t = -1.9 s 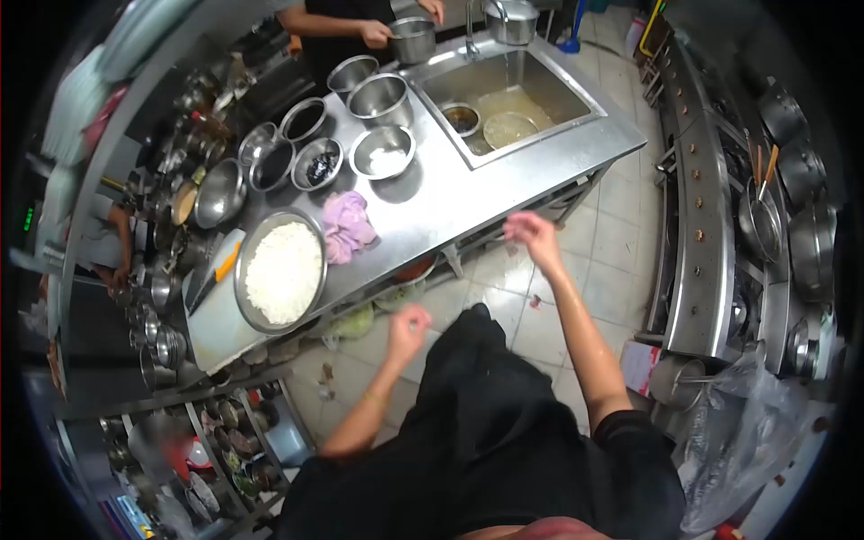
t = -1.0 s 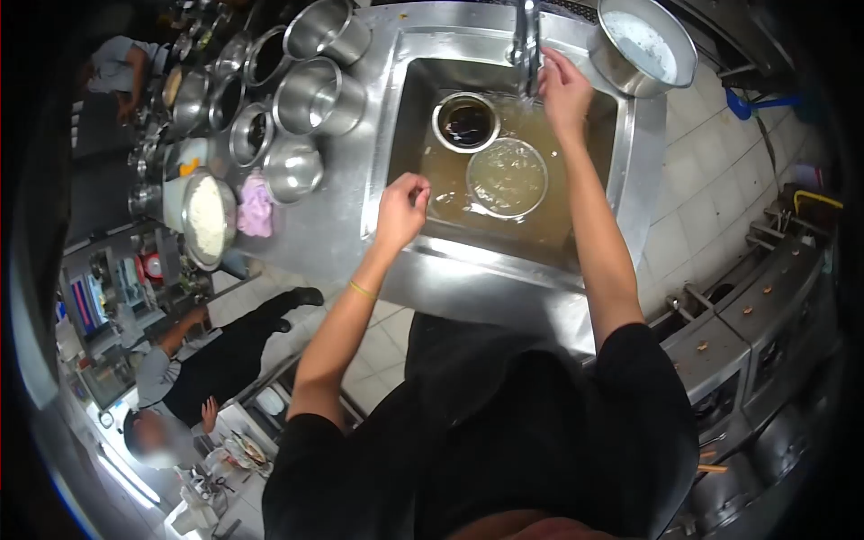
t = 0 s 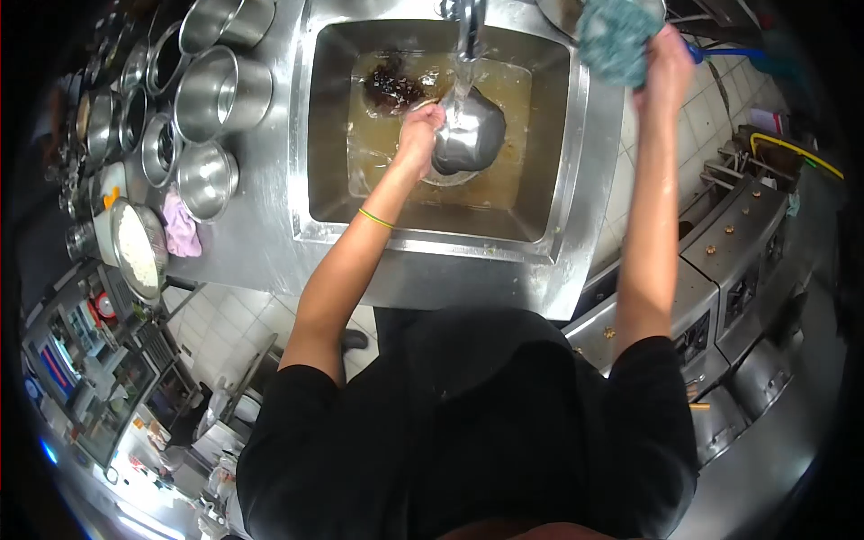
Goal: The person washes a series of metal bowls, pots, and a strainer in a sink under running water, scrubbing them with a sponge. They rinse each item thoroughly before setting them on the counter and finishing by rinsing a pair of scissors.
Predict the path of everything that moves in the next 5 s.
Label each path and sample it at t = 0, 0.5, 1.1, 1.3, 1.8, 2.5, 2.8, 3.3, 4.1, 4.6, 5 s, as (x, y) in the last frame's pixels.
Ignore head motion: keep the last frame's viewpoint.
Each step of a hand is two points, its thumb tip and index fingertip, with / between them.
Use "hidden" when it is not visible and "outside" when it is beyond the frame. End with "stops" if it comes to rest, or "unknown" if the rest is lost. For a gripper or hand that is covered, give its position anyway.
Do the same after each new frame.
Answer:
small steel sauce bowl: (467, 131) (389, 151) (469, 121) (487, 119) (443, 138) (453, 157) (456, 108) (483, 106) (467, 124) (477, 131) (457, 139)
green scouring sponge: (617, 40) (410, 117) (515, 110) (521, 109) (454, 128) (423, 116) (468, 136) (476, 139) (487, 145) (626, 9) hidden
left hand: (442, 108)/(450, 110) (350, 135)/(359, 133) (423, 110)/(438, 103) (451, 101)/(456, 103) (420, 148)/(429, 133) (419, 142)/(431, 119) (425, 122)/(422, 83) (457, 99)/(473, 60) (448, 127)/(485, 105) (447, 121)/(451, 110) (428, 141)/(431, 132)
right hand: (645, 29)/(634, 19) (448, 84)/(420, 88) (510, 98)/(503, 96) (499, 103)/(502, 97) (472, 137)/(460, 132) (439, 115)/(422, 88) (447, 126)/(442, 124) (449, 113)/(435, 104) (477, 139)/(487, 128) (628, 22)/(634, 5) (454, 73)/(445, 63)

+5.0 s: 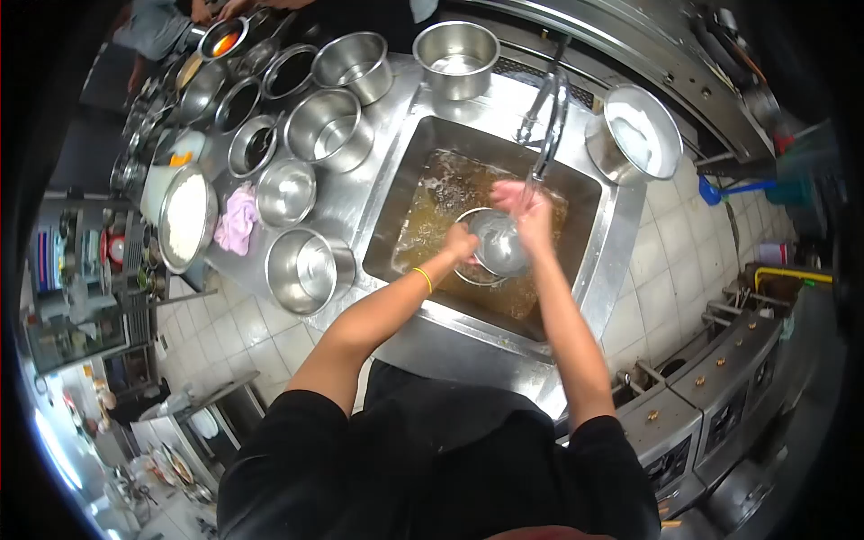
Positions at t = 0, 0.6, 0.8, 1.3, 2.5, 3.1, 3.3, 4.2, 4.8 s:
small steel sauce bowl: (498, 244) (508, 232) (465, 211) (315, 116) (328, 128) stops
green scouring sponge: hidden hidden hidden hidden (552, 188) (533, 226) (530, 231) (643, 135) hidden
straight-sided steel pot: (456, 59) (456, 59) (456, 59) (456, 59) (504, 234) (498, 238) (496, 220) (510, 242) (441, 100)
left hand: (477, 238)/(480, 233) (493, 220)/(494, 208) (443, 218)/(449, 205) (310, 140)/(312, 143) (477, 189)/(496, 201) (483, 214)/(481, 218) (513, 217)/(507, 217) (501, 226)/(493, 227) (398, 108)/(411, 115)
right hand: (517, 187)/(513, 178) (546, 205)/(544, 193) (522, 209)/(516, 195) (488, 196)/(480, 191) (561, 199)/(563, 166) (520, 214)/(506, 215) (538, 218)/(527, 215) (646, 138)/(649, 125) (491, 206)/(484, 200)

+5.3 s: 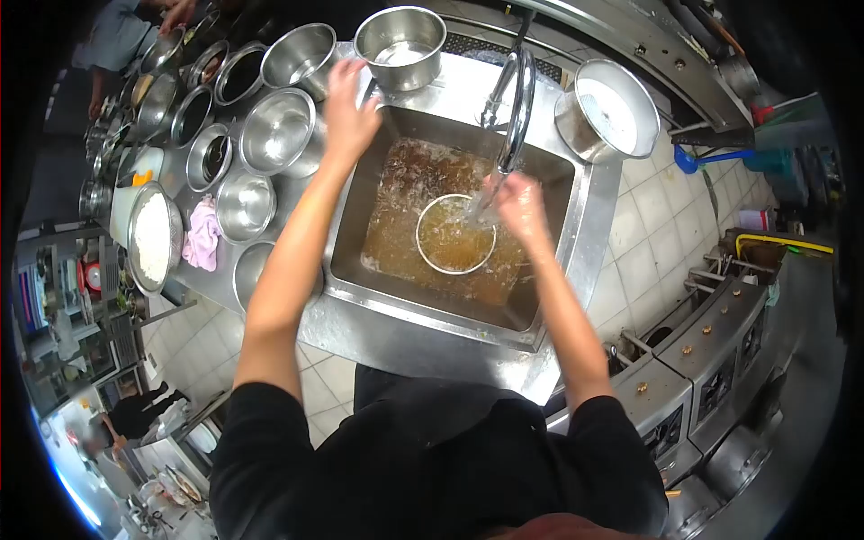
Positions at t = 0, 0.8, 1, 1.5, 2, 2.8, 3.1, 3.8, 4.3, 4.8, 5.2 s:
green scouring sponge: hidden (621, 90) (606, 146) (456, 201) hidden hidden hidden hidden hidden hidden (649, 116)
straight-sided steel pot: (270, 277) (293, 294) (366, 280) (477, 228) (444, 231) (461, 241) (461, 237) (466, 223) (465, 228) (491, 250) (487, 225)
left hand: (371, 98)/(360, 67) (323, 320)/(321, 307) (367, 302)/(368, 282) (437, 193)/(462, 191) (417, 216)/(427, 215) (463, 232)/(460, 226) (452, 206)/(453, 193) (462, 190)/(463, 184) (453, 193)/(456, 185) (471, 240)/(462, 234) (496, 207)/(483, 209)
right hand: (497, 179)/(491, 177) (620, 94)/(632, 86) (610, 142)/(616, 116) (460, 213)/(462, 195) (474, 197)/(463, 201) (476, 243)/(471, 246) (473, 269)/(474, 255) (447, 253)/(443, 234) (442, 257)/(440, 240) (512, 244)/(511, 232) (650, 131)/(654, 121)

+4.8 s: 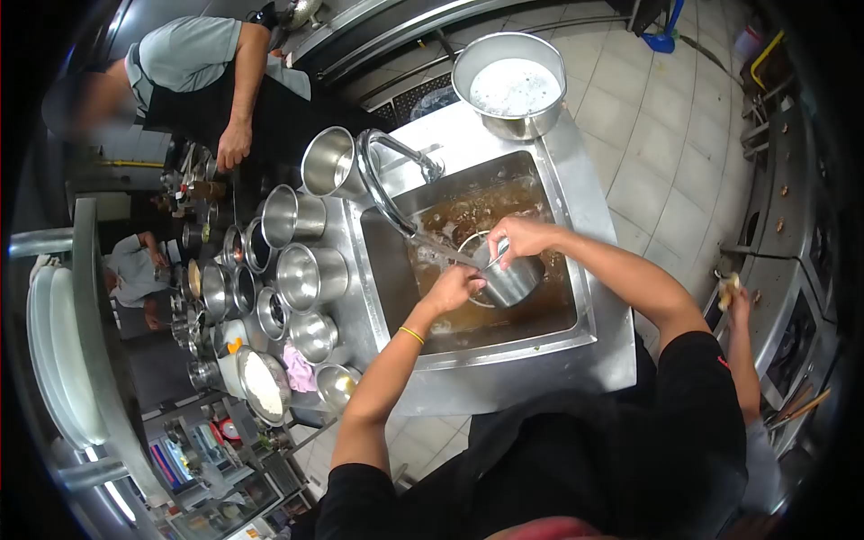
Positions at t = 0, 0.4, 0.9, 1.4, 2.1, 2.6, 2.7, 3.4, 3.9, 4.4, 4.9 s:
green scouring sponge: hidden (494, 76) (495, 189) (434, 275) (520, 88) hidden hidden hidden hidden hidden hidden
straight-sided steel pot: (508, 271) (495, 251) (468, 255) (473, 279) (483, 265) (460, 241) (461, 246) (470, 285) (478, 263) (471, 303) (381, 344)
left hand: (480, 275)/(474, 273) (482, 236)/(478, 243) (470, 263)/(465, 257) (430, 286)/(439, 269) (475, 268)/(471, 258) (451, 288)/(451, 282) (447, 287)/(450, 281) (455, 279)/(434, 264) (472, 281)/(458, 255) (418, 310)/(435, 315) (357, 377)/(357, 379)
right hand: (506, 262)/(498, 252) (509, 85)/(501, 75) (501, 173)/(502, 163) (453, 293)/(435, 282) (540, 108)/(529, 79) (449, 185)/(441, 180) (442, 240)/(443, 237) (463, 253)/(461, 257) (461, 244)/(450, 234) (443, 238)/(442, 231) (446, 267)/(442, 267)

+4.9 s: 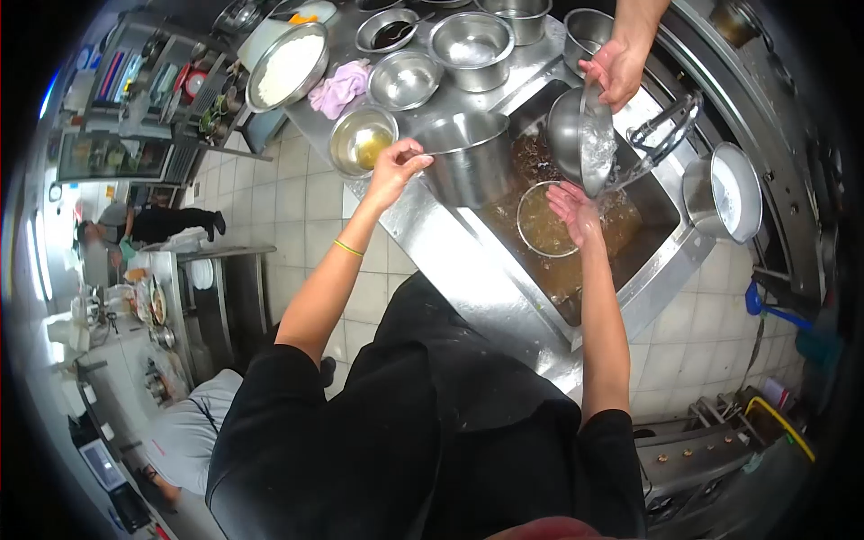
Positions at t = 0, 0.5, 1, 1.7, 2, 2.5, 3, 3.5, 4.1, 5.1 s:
green scouring sponge: hidden hidden hidden (747, 175) (612, 192) (610, 209) (569, 196) (575, 173) hidden (725, 182)
straight-sided steel pot: (466, 158) (432, 122) stops
small steel mixing bowl: (363, 140) (361, 144) (402, 202) (585, 197) (578, 206) (564, 208) (585, 188) (579, 196) (592, 207) (567, 144)
left hand: (432, 154)/(423, 154) (374, 177)/(366, 155) (391, 220)/(383, 215) (588, 178)/(593, 181) (572, 170)/(576, 178) (536, 180)/(549, 184) (573, 176)/(576, 180) (565, 190)/(572, 186) (596, 203)/(599, 181) (541, 132)/(554, 119)
right hand: (570, 187)/(561, 180) (589, 206)/(585, 202) (652, 151)/(652, 156) (739, 188)/(748, 175) (626, 190)/(622, 176) (605, 203)/(606, 201) (570, 202)/(577, 192) (593, 180)/(593, 170) (578, 216)/(580, 211) (723, 188)/(725, 178)

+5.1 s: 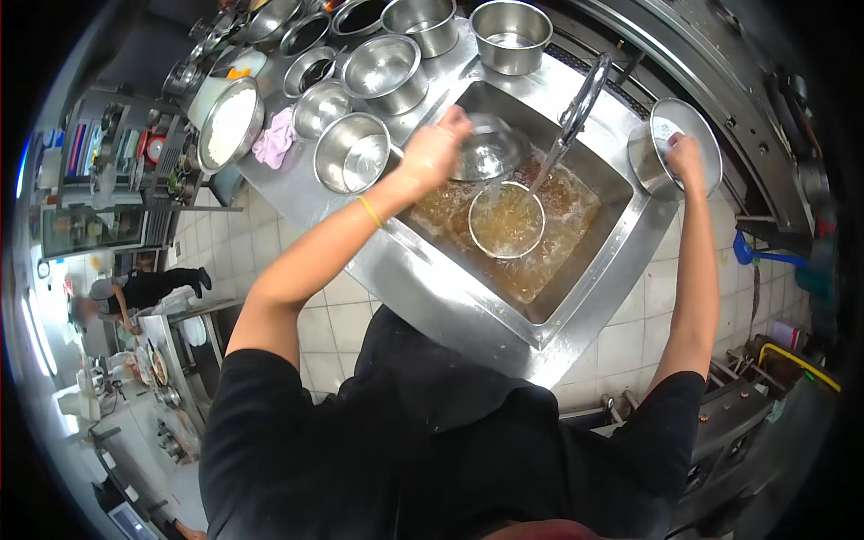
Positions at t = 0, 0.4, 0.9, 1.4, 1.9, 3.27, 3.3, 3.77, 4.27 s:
green scouring sponge: (674, 140) (670, 147) (691, 146) (584, 229) (613, 204) hidden hidden hidden hidden
straight-sided steel pot: (356, 154) (356, 154) (356, 154) (356, 154) (368, 164) (508, 213) (506, 215) (513, 207) (501, 235)
small steel mixing bowl: (483, 147) (503, 14) (510, 25) stops
shallow shiny steel bowl: (321, 108) (321, 108) (321, 108) (313, 123) (303, 130) stops
left hand: (452, 143)/(462, 127) (478, 22)/(475, 21) (316, 104)/(319, 95) (300, 138)/(300, 138) (366, 198)/(372, 188) (482, 190)/(490, 201) (487, 194)/(492, 202) (515, 199)/(515, 190) (248, 154)/(252, 142)
right hand: (673, 148)/(673, 136) (667, 151)/(669, 142) (693, 148)/(704, 128) (596, 229)/(592, 215) (631, 198)/(631, 187) (532, 141)/(527, 132) (524, 142)/(518, 135) (535, 211)/(541, 207) (539, 228)/(528, 228)

